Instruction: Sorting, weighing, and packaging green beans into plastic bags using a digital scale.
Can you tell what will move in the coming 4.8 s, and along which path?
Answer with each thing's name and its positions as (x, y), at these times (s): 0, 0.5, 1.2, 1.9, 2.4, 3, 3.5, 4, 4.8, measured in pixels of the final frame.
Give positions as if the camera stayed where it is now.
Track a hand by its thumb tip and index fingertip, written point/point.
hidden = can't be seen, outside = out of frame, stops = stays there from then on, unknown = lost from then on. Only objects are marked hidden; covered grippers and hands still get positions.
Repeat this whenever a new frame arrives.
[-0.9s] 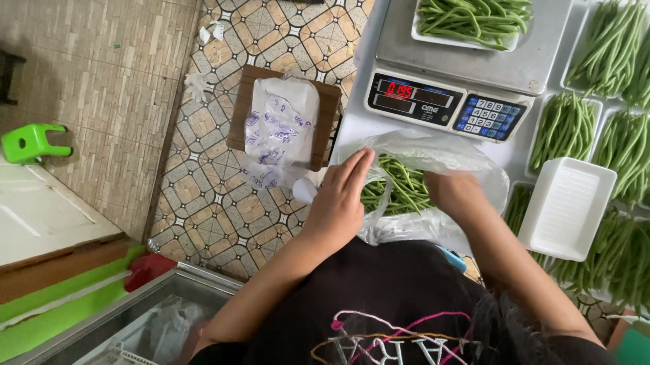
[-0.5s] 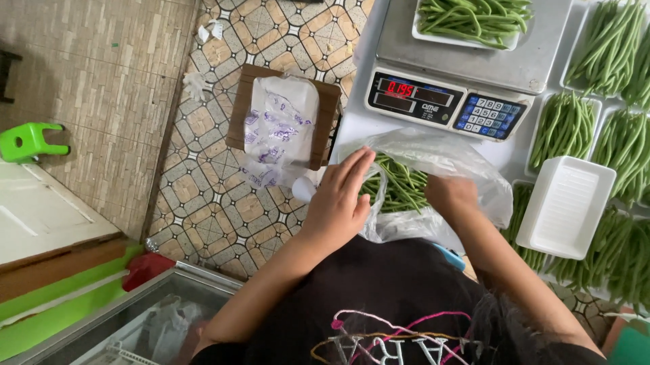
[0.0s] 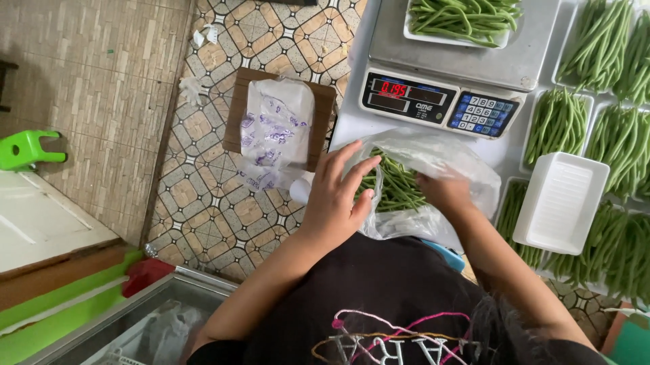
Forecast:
single green bean: hidden (470, 171) (442, 191) outside outside hidden hidden hidden hidden
left hand: (366, 188)/(378, 157) (395, 201)/(405, 185) (412, 207)/(417, 195) (335, 174)/(338, 157) (314, 180)/(318, 166) (322, 179)/(329, 169) (305, 180)/(309, 170) (315, 175)/(322, 165) (352, 186)/(334, 164)
right hand: (419, 182)/(426, 175) (471, 172)/(469, 165) (451, 195)/(470, 178) outside outside outside outside outside (554, 236)/(581, 269)

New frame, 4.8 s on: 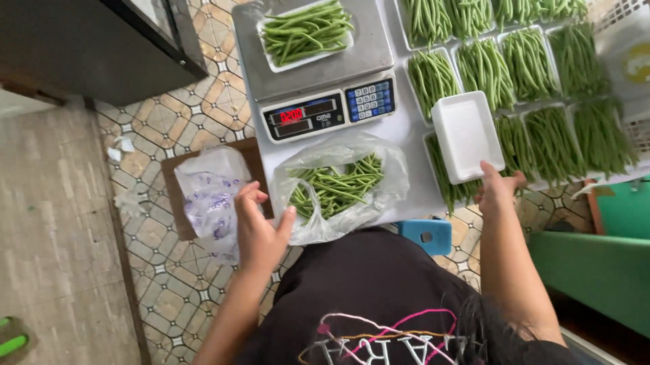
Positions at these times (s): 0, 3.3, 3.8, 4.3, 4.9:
white foam tray of green beans: (306, 34) outside outside outside outside
empty white foam tray stack: (467, 137) hidden hidden (205, 227) (402, 121)
right hand: (483, 161)/(518, 175) (464, 2)/outside (464, 20)/outside (460, 20)/outside (442, 107)/(423, 74)

